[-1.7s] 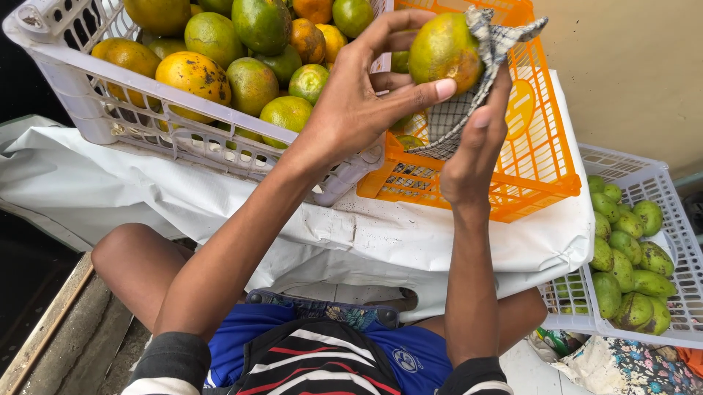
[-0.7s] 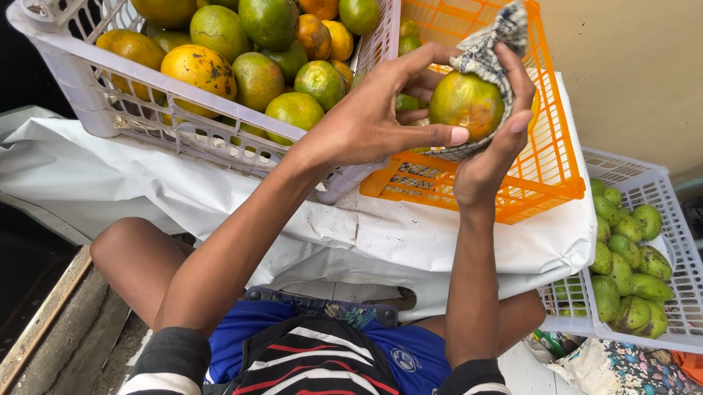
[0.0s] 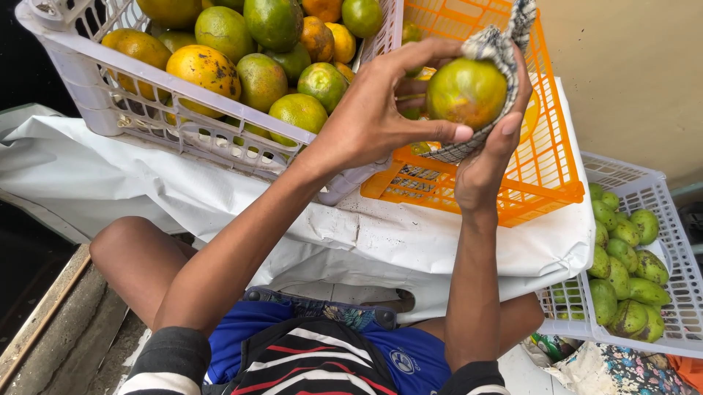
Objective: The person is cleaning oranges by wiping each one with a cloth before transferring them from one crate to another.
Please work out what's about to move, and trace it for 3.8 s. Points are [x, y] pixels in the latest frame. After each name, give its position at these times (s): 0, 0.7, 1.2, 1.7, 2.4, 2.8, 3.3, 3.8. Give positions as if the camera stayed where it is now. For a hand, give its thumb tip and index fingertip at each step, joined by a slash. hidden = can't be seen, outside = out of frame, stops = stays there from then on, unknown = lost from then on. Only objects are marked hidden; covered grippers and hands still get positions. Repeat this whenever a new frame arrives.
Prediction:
yellow-green orange with a brown patch: [467, 94] [486, 81] [479, 82] [449, 73] [449, 55] [455, 86] [425, 130] [420, 135]
checkered cloth: [500, 60] [442, 128] [442, 126] [484, 78] [509, 115] [515, 118] [493, 108] [484, 108]
left hand: [463, 140]/[468, 60] [477, 138]/[482, 42] [475, 138]/[477, 45] [459, 118]/[450, 27] [461, 99]/[453, 15] [447, 119]/[467, 50] [411, 137]/[421, 116] [420, 145]/[426, 117]
right hand: [515, 119]/[511, 49] [564, 93]/[488, 76] [567, 96]/[474, 84] [486, 141]/[496, 61] [574, 111]/[539, 93] [571, 119]/[534, 102] [544, 99]/[487, 92] [536, 103]/[481, 89]

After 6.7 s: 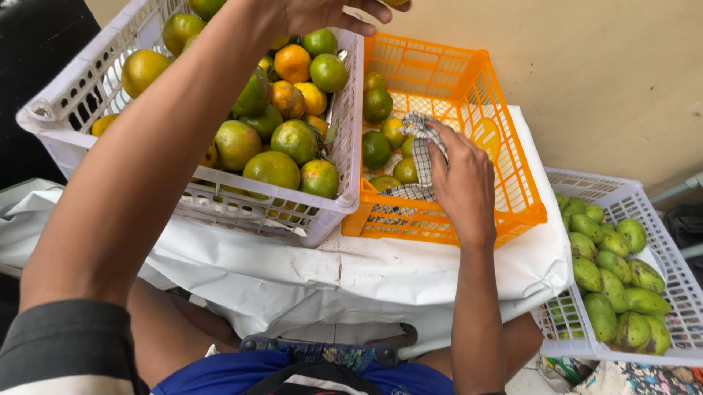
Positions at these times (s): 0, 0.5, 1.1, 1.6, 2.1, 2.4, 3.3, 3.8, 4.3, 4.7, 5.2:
checkered cloth: [421, 157] [455, 155] [422, 123] [412, 117] [407, 124] [405, 128] [418, 145] [423, 133] [412, 134] [412, 123] [421, 122]
green orange with a yellow patch: [395, 3] [424, 107] [414, 157] [403, 158] [402, 167] [383, 121] [393, 128] [394, 128] [392, 141] [403, 154] [401, 148]
left hand: outside [429, 104]/[425, 92] [420, 191]/[409, 116] [402, 186]/[398, 123] [407, 197]/[398, 136] [399, 169]/[378, 100] [414, 165]/[387, 90] [408, 167]/[383, 98] [409, 175]/[391, 104] [408, 188]/[396, 119] [410, 181]/[396, 117]
right hand: [432, 146]/[429, 123] [484, 136]/[465, 139] [464, 170]/[438, 116] [394, 166]/[417, 123] [418, 175]/[422, 124] [402, 194]/[412, 134] [432, 183]/[420, 126] [418, 195]/[431, 123] [414, 197]/[423, 123] [425, 182]/[420, 119] [423, 179]/[428, 118]

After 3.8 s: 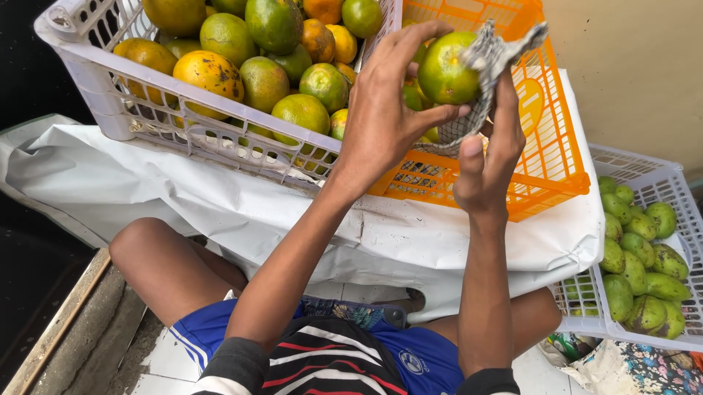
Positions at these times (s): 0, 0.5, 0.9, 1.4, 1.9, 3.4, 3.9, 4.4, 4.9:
checkered cloth: [489, 71] [476, 72] [477, 61] [486, 60] [487, 61] [458, 79] [475, 79] [478, 85] [467, 69]
green orange with a yellow patch: [451, 69] [446, 84] [456, 100] [456, 92] [459, 93] [451, 118] [463, 115] [466, 126] [458, 118]
left hand: [458, 115]/[447, 32] [458, 125]/[452, 40] [455, 138]/[453, 59] [458, 131]/[456, 55] [457, 133]/[454, 54] [450, 145]/[444, 93] [464, 150]/[459, 70] [464, 164]/[460, 84] [460, 152]/[455, 72]
right hand: [476, 137]/[495, 63] [473, 139]/[485, 64] [487, 123]/[481, 60] [483, 121]/[489, 60] [487, 122]/[492, 58] [470, 129]/[459, 73] [494, 129]/[488, 66] [502, 146]/[499, 67] [484, 146]/[472, 73]

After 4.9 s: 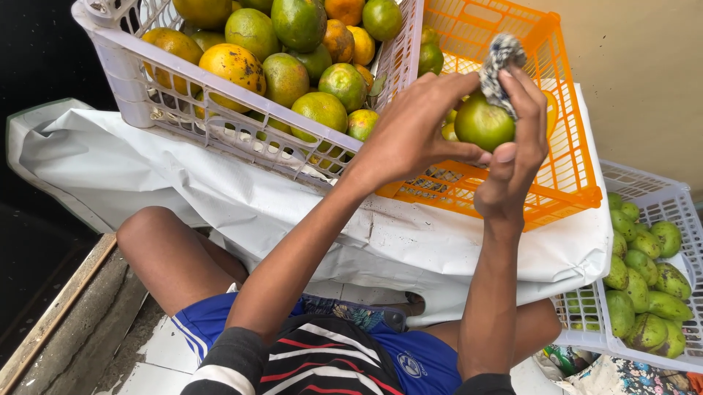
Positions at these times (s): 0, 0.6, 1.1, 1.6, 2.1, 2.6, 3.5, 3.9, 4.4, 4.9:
checkered cloth: [501, 71] [490, 75] [490, 69] [496, 66] [492, 68] [500, 74] [519, 80] [525, 73] [548, 84] [553, 94]
green orange with a yellow patch: [484, 121] [474, 113] [472, 108] [473, 102] [468, 94] [477, 109] [496, 119] [492, 96] [511, 87] [515, 84]
left hand: [482, 156]/[483, 74] [474, 141]/[472, 65] [471, 137]/[474, 62] [473, 136]/[473, 56] [466, 129]/[468, 48] [480, 143]/[477, 65] [494, 158]/[495, 83] [507, 138]/[487, 63] [505, 138]/[510, 50] [501, 127]/[508, 51]
right hand: [515, 151]/[503, 75] [472, 147]/[479, 80] [472, 137]/[480, 70] [471, 138]/[491, 68] [463, 139]/[480, 74] [483, 144]/[493, 74] [519, 149]/[540, 71] [459, 127]/[540, 73] [486, 111]/[575, 74] [538, 122]/[568, 85]

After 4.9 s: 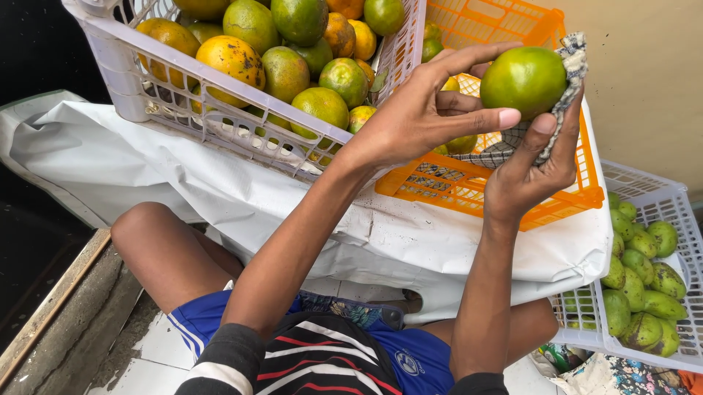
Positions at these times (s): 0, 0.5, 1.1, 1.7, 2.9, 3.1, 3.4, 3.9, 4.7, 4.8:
checkered cloth: [560, 93] [527, 76] [522, 81] [541, 78] [522, 73] [520, 75] [511, 72] [526, 83] [517, 100] [506, 110]
green orange with a yellow patch: [523, 82] [492, 63] [493, 61] [504, 105] [483, 77] [484, 87] [476, 66] [492, 75] [493, 85] [488, 66]
left hand: [507, 126]/[516, 48] [505, 106]/[475, 64] [506, 106]/[478, 54] [508, 143]/[494, 86] [490, 123]/[494, 33] [481, 134]/[493, 50] [479, 110]/[485, 21] [494, 125]/[495, 40] [491, 126]/[496, 44] [491, 113]/[490, 28]
right hand: [545, 121]/[576, 84] [455, 119]/[532, 82] [442, 134]/[520, 78] [506, 147]/[542, 70] [501, 142]/[527, 71] [502, 143]/[525, 72] [488, 146]/[518, 71] [508, 152]/[538, 74] [534, 118]/[528, 64] [532, 116]/[522, 61]

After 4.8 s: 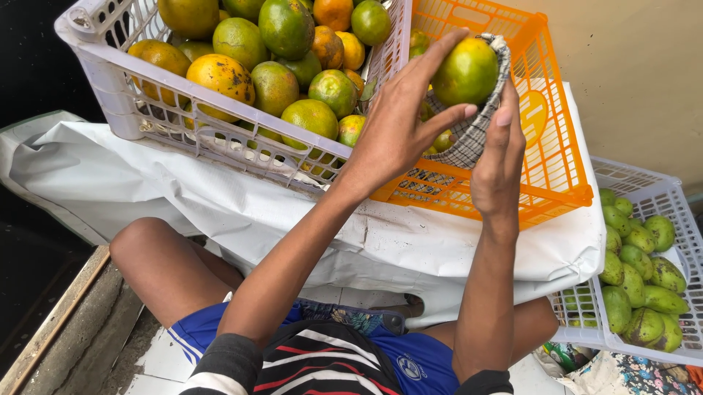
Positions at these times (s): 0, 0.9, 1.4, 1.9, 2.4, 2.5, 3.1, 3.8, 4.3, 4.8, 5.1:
checkered cloth: [483, 112] [506, 115] [497, 76] [480, 75] [474, 80] [478, 80] [482, 85] [496, 90] [504, 117] [456, 177] [448, 183]
green orange with a yellow patch: [465, 71] [485, 93] [469, 74] [452, 77] [465, 61] [450, 91] [459, 100] [470, 115] [470, 94] [420, 236] [415, 269]
left hand: [471, 115]/[463, 35] [483, 132]/[484, 51] [476, 115]/[471, 30] [454, 116]/[461, 31] [444, 119]/[461, 33] [450, 130]/[465, 53] [461, 132]/[468, 56] [469, 144]/[475, 68] [474, 133]/[446, 100] [419, 269]/[420, 206] [408, 293]/[422, 237]
right hand: [507, 117]/[498, 65] [536, 117]/[505, 68] [488, 134]/[510, 62] [463, 134]/[483, 64] [462, 140]/[466, 70] [469, 137]/[469, 69] [467, 139]/[478, 69] [500, 136]/[495, 69] [470, 181]/[537, 109] [420, 308]/[444, 266] [427, 313]/[422, 282]

